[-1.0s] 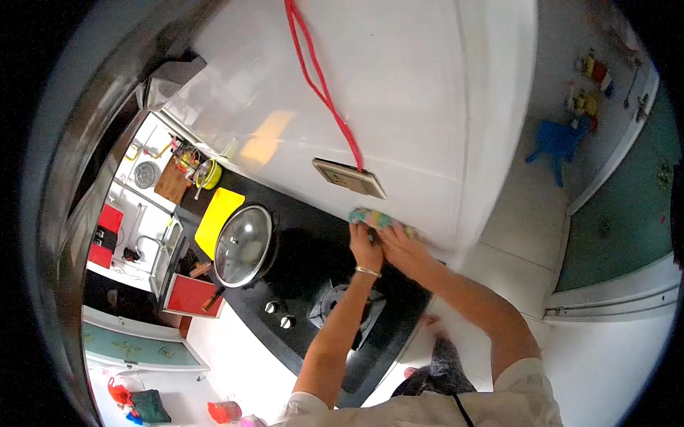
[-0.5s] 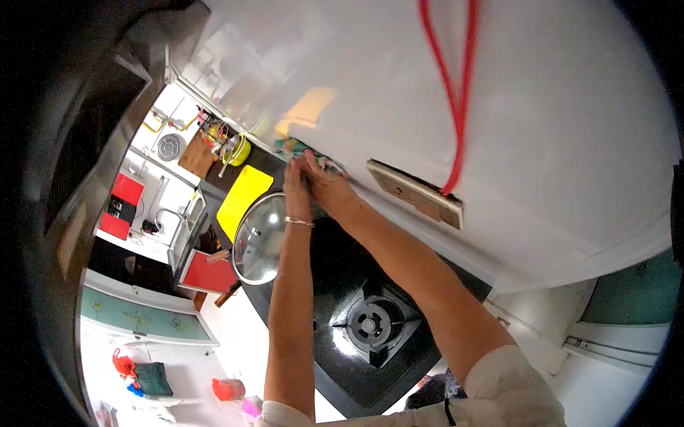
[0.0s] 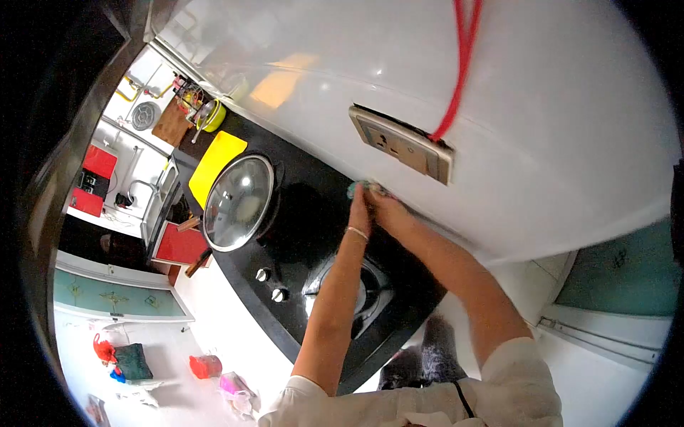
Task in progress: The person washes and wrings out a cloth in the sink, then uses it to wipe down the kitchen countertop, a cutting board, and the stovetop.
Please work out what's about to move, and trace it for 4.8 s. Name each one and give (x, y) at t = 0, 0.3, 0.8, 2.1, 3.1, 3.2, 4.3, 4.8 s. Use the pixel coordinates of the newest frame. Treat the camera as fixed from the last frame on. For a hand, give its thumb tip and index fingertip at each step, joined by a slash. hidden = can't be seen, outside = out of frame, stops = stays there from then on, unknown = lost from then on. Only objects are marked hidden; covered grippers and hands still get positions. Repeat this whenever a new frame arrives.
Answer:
teal and multicolored plaid cloth: (367, 189) (453, 238) (366, 162) (379, 354) (393, 346) (408, 332) (374, 331) (333, 358)
left hand: (357, 183)/(372, 181) (439, 229)/(446, 232) (334, 170)/(350, 167) (378, 377)/(383, 364) (390, 336)/(399, 329) (409, 321)/(420, 312) (376, 354)/(367, 337) (334, 378)/(331, 365)
right hand: (382, 202)/(377, 192) (456, 253)/(450, 243) (367, 206)/(356, 188) (367, 376)/(374, 363) (409, 352)/(407, 349) (424, 332)/(423, 329) (384, 360)/(371, 339) (347, 378)/(336, 359)

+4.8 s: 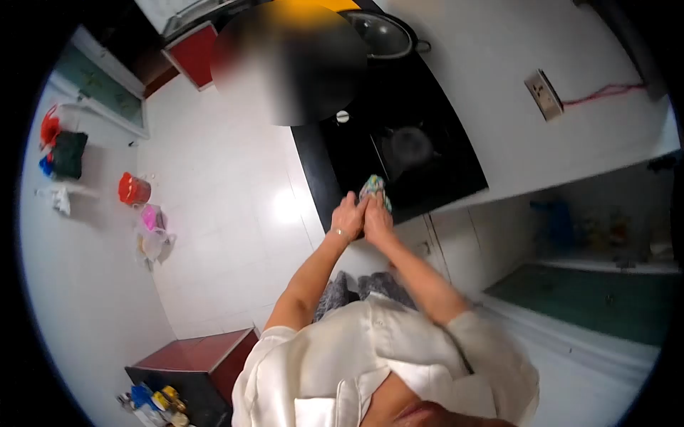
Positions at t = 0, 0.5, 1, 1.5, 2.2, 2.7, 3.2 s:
teal and multicolored plaid cloth: (374, 190) (367, 169) (327, 161) (335, 262) hidden (68, 320) (162, 135)
left hand: (362, 211)/(369, 196) (359, 165)/(363, 157) (330, 181)/(318, 165) (307, 251)/(315, 253) unknown
right hand: (368, 219)/(373, 194) (363, 177)/(367, 160) (326, 175)/(323, 166) (330, 259)/(322, 249) unknown

